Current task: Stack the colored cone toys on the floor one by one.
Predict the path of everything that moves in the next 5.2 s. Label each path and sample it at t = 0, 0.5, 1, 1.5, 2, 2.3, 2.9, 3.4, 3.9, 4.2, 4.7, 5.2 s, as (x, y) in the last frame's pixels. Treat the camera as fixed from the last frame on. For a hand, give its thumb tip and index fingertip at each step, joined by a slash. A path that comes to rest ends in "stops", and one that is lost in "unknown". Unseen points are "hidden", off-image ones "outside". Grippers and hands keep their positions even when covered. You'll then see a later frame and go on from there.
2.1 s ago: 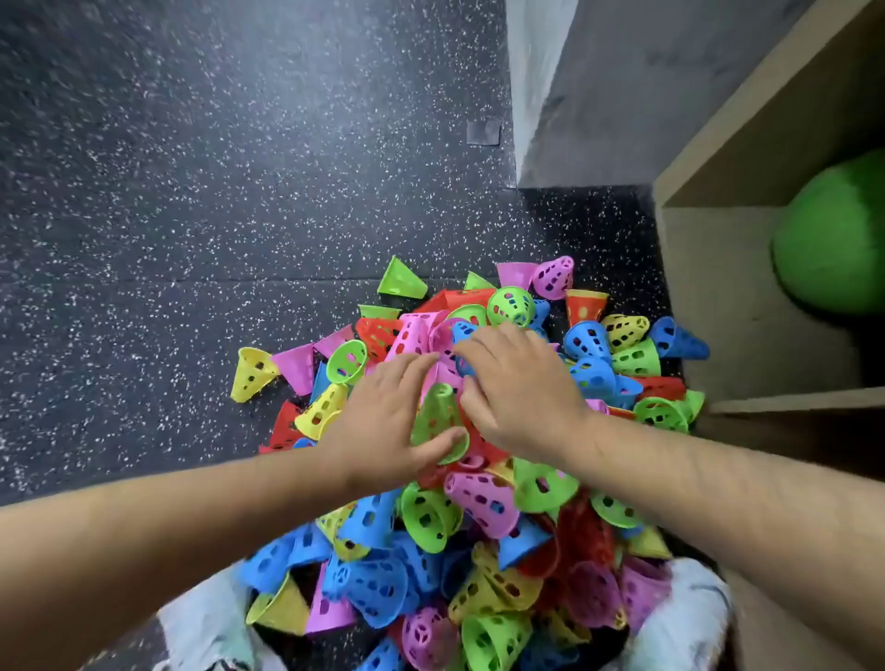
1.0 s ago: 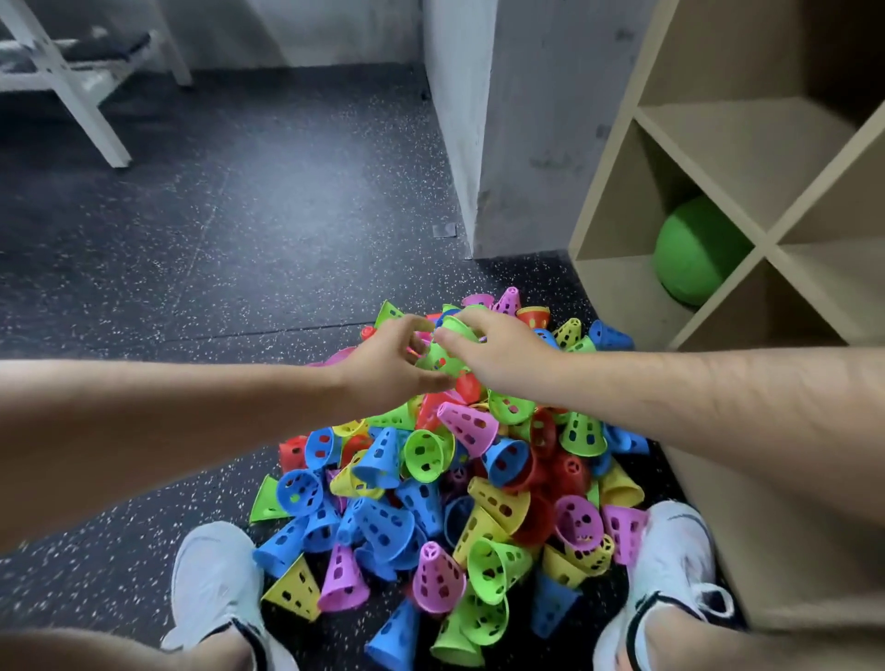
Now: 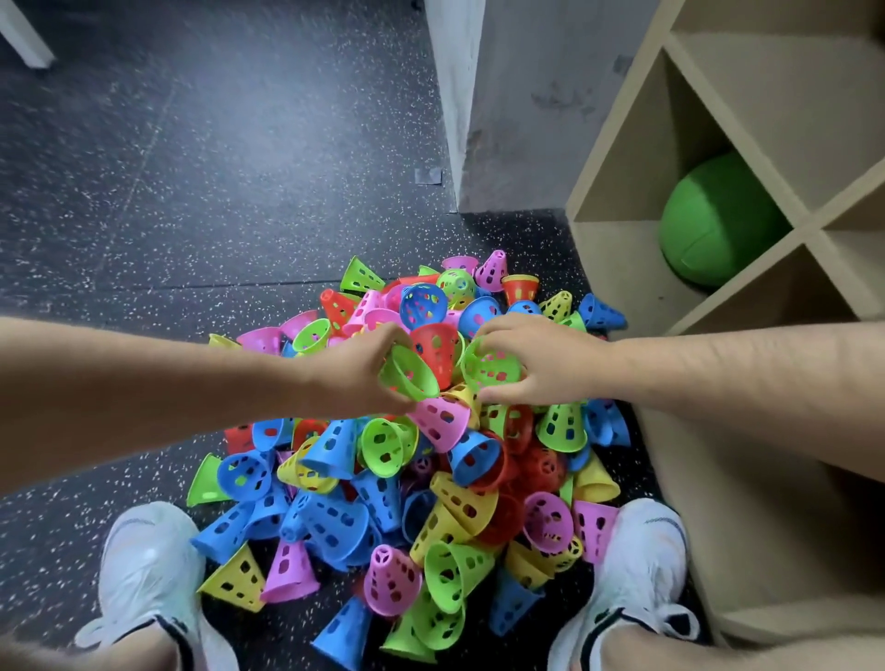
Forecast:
green perforated cone: (407, 374) (370, 339) (356, 369) (352, 388) (341, 427) (344, 393) (333, 357) (339, 361) (332, 403) (327, 397) (345, 351) (344, 348)
green perforated cone: (489, 367) (394, 306) (367, 358) (362, 378) (350, 417) (354, 386) (341, 349) hidden hidden hidden hidden hidden
pink perforated cone: (438, 422) (438, 422) (438, 422) (438, 422) (437, 419) (396, 332) (348, 317) (350, 350) (344, 393) (337, 386) (364, 350) hidden
red cone with pink inside: (434, 351) (434, 351) (434, 351) (434, 351) (434, 351) (434, 351) (434, 351) (434, 351) (391, 391) (380, 375) (345, 330) (352, 334)
left hand: (415, 406)/(410, 350) (381, 373)/(376, 306) (389, 396)/(363, 346) (377, 426)/(358, 364) (362, 467)/(346, 408) (366, 426)/(348, 372) (367, 393)/(345, 335) (370, 391)/(347, 338) (359, 435)/(346, 376) (354, 429)/(338, 376) (384, 385)/(362, 324) (397, 377)/(367, 321)
right hand: (479, 397)/(483, 359) (382, 315)/(388, 273) (358, 354)/(366, 321) (408, 444)/(385, 388) (429, 424)/(430, 378) (396, 337)/(401, 296) (355, 329)/(365, 295) (384, 374)/(338, 319) (398, 396)/(433, 393) (397, 368)/(418, 372) (374, 324)/(373, 317) (396, 353)/(376, 322)

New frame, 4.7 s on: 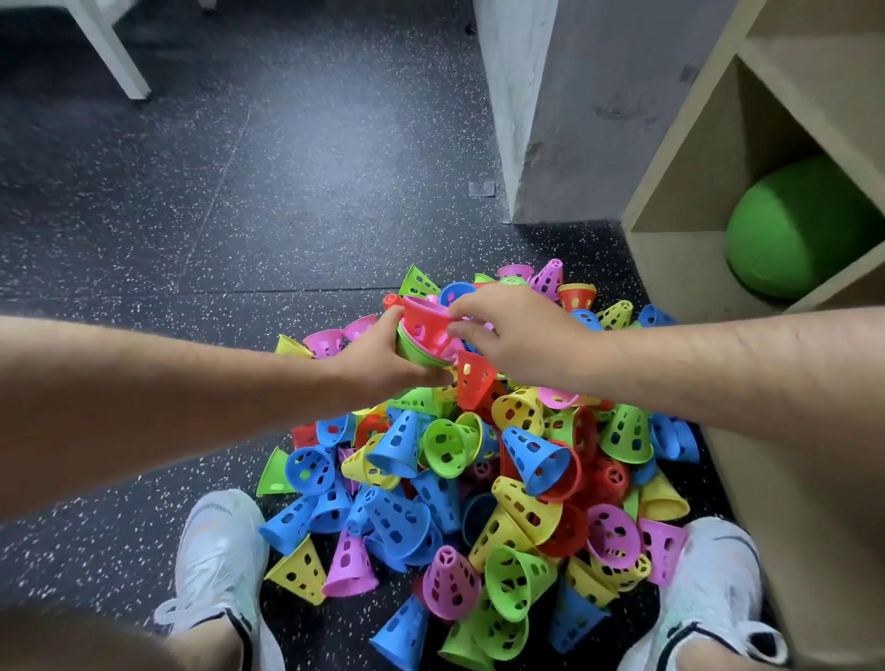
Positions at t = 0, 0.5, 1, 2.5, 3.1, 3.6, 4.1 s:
green perforated cone: (418, 349) (419, 345) (416, 372) (413, 335) (407, 333) (408, 347) hidden
red cone with pink inside: (429, 325) (435, 328) (440, 350) hidden hidden hidden hidden
red perforated cone: (474, 379) (474, 379) (481, 364) (429, 300) (414, 292) (422, 330) hidden
blue perforated cone: (456, 295) (456, 295) (456, 295) (458, 300) (455, 293) (466, 301) (460, 346)
left hand: (456, 383)/(433, 324) (473, 374)/(439, 321) (448, 407)/(442, 347) (445, 359)/(426, 316) (446, 356)/(424, 315) (451, 378)/(425, 327) (488, 392)/(462, 342)
right hand: (451, 322)/(448, 316) (470, 351)/(452, 320) (482, 362)/(485, 347) (478, 324)/(467, 322) (465, 321)/(463, 321) (487, 285)/(476, 276) (486, 363)/(475, 352)

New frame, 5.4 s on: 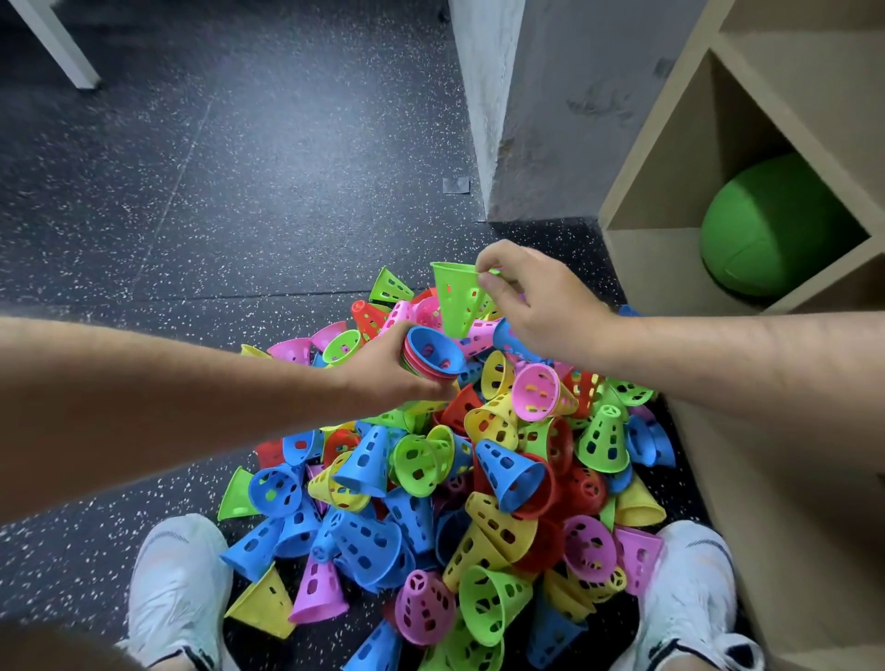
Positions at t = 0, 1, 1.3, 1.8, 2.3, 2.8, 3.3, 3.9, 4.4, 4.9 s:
green perforated cone: (458, 296) (491, 368) (494, 405) hidden hidden hidden hidden hidden hidden hidden
yellow cone with pink inside: (541, 393) (534, 396) (570, 360) (494, 440) (471, 463) (471, 462) hidden hidden hidden hidden
blue perforated cone: (509, 475) (509, 475) (509, 475) (509, 475) (511, 476) (527, 405) (482, 456) (484, 465) (474, 459) hidden
red perforated cone: hidden (535, 489) (535, 489) (535, 489) (535, 489) (535, 489) (535, 489) (536, 490) (542, 426) (491, 471)
left hand: (456, 393)/(437, 344) (512, 412)/(487, 359) (524, 442)/(495, 399) (528, 484)/(488, 426) (509, 501)/(468, 449) (508, 499)/(469, 449) (528, 512)/(483, 452) (525, 521)/(491, 470) (517, 513)/(481, 463) (528, 507)/(478, 451)
right hand: (483, 278)/(479, 279) (565, 408)/(547, 389) (607, 374)/(604, 362) (523, 463)/(513, 442) (539, 495)/(521, 488) (522, 460)/(550, 409) (513, 522)/(500, 437) (548, 504)/(537, 486) (573, 425)/(569, 413) (528, 502)/(517, 481)

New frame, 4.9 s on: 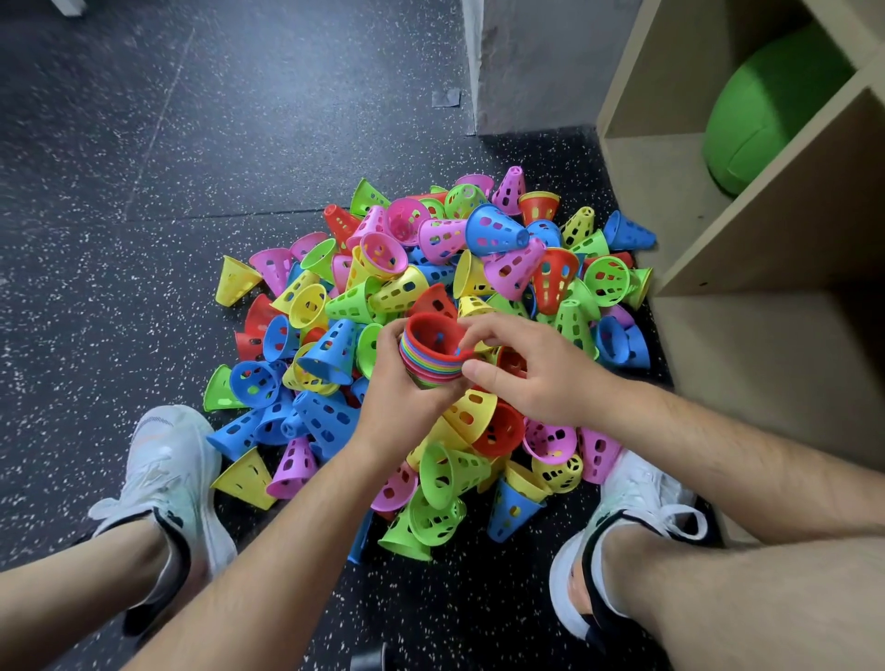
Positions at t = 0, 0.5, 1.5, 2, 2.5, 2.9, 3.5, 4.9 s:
yellow perforated cone: (477, 309) (477, 322) (446, 339) (475, 359) (460, 352) (460, 356) hidden hidden
green cone with red inside: (512, 362) (512, 362) (512, 362) (514, 357) (513, 326) (513, 311) (432, 345) hidden
green perforated cone: hidden hidden hidden (496, 336) hidden hidden hidden (376, 332)
left hand: (473, 375)/(428, 326) (458, 377)/(420, 330) (473, 378)/(442, 332) (496, 399)/(465, 346) (486, 394)/(449, 342) (485, 398)/(449, 346) (458, 392)/(422, 338) (407, 378)/(370, 331)
right hand: (466, 362)/(460, 347) (486, 339)/(479, 308) (471, 383)/(461, 319) (537, 361)/(515, 353) (500, 350)/(523, 312) (501, 317)/(524, 279) (462, 337)/(448, 307) (415, 328)/(397, 310)

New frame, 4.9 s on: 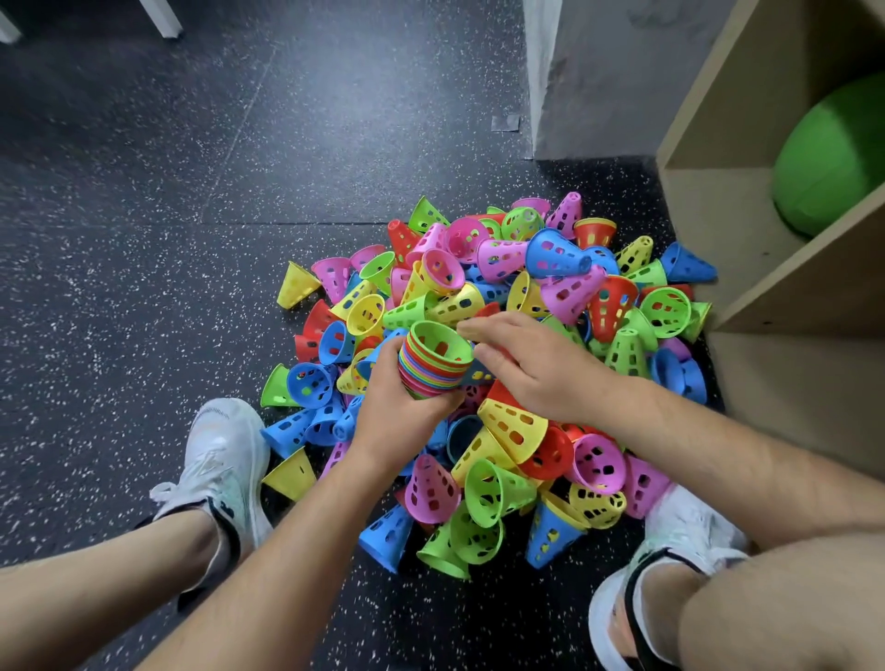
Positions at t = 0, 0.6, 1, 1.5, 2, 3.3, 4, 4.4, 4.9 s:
green perforated cone: (440, 346) (422, 359) (418, 355) hidden hidden hidden hidden hidden hidden
blue cone with yellow inside: (477, 371) (461, 358) (465, 294) (389, 336) (330, 370) hidden hidden hidden hidden
blue perforated cone: hidden hidden hidden hidden (385, 364) (370, 468) (359, 499) (352, 488) (352, 479)
pink perforated cone: (431, 490) (431, 490) (431, 490) (431, 490) (431, 490) (431, 490) (428, 477) (428, 462) (395, 456)
left hand: (466, 393)/(434, 345) (444, 409)/(412, 355) (440, 405)/(408, 358) (418, 397)/(375, 348) (358, 427)/(319, 390) (395, 532)/(357, 488) (376, 559)/(346, 516) (373, 554)/(339, 498) (365, 541)/(339, 496)
right hand: (480, 345)/(460, 326) (476, 370)/(466, 355) (490, 282)/(498, 278) (439, 337)/(402, 303) (385, 367)/(415, 344) (408, 450)/(401, 425) (402, 517)/(443, 470) (399, 511)/(431, 449) (375, 469)/(398, 444)

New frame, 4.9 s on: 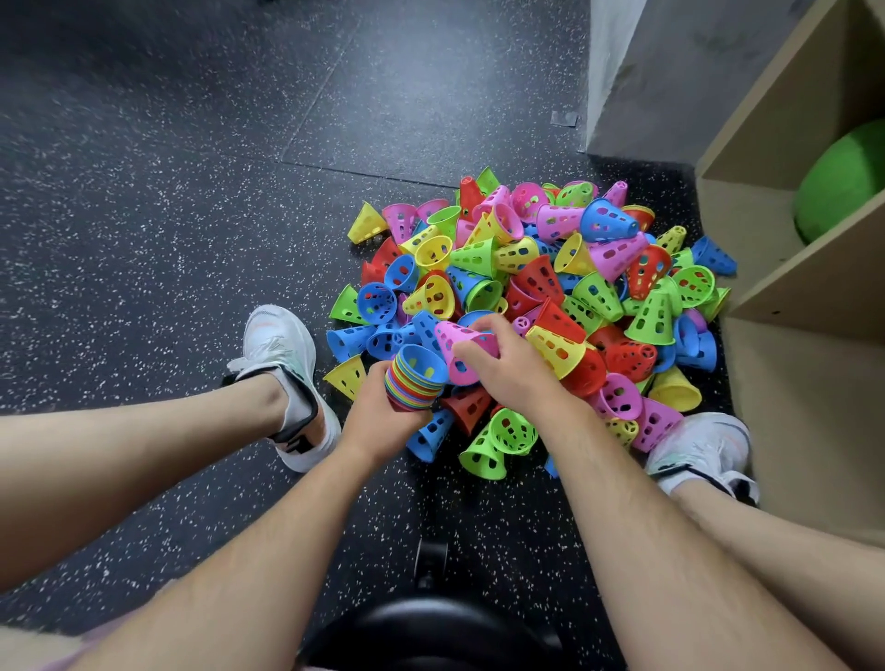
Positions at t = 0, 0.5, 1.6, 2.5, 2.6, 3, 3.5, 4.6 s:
pink perforated cone: (463, 350) (439, 357) (397, 366) hidden hidden hidden hidden hidden
blue perforated cone: (430, 329) (430, 329) (427, 341) (418, 344) (428, 340) (443, 339) (434, 345) hidden
blue perforated cone: (478, 328) (478, 328) (478, 328) (476, 322) (477, 326) (471, 328) (471, 310) (414, 364)
blue perforated cone: hidden hidden hidden hidden (462, 352) (462, 352) (462, 352) (441, 347)
left hand: (428, 415)/(408, 380) (434, 415)/(417, 377) (419, 407)/(388, 371) (439, 391)/(420, 364) (443, 389)/(425, 366) (456, 387)/(430, 351) (451, 394)/(426, 367) (426, 415)/(406, 402)
right hand: (459, 342)/(473, 335) (432, 346)/(447, 338) (453, 355)/(449, 362) (451, 340)/(451, 323) (469, 335)/(468, 314) (476, 330)/(477, 299) (494, 302)/(490, 301) (455, 358)/(459, 343)

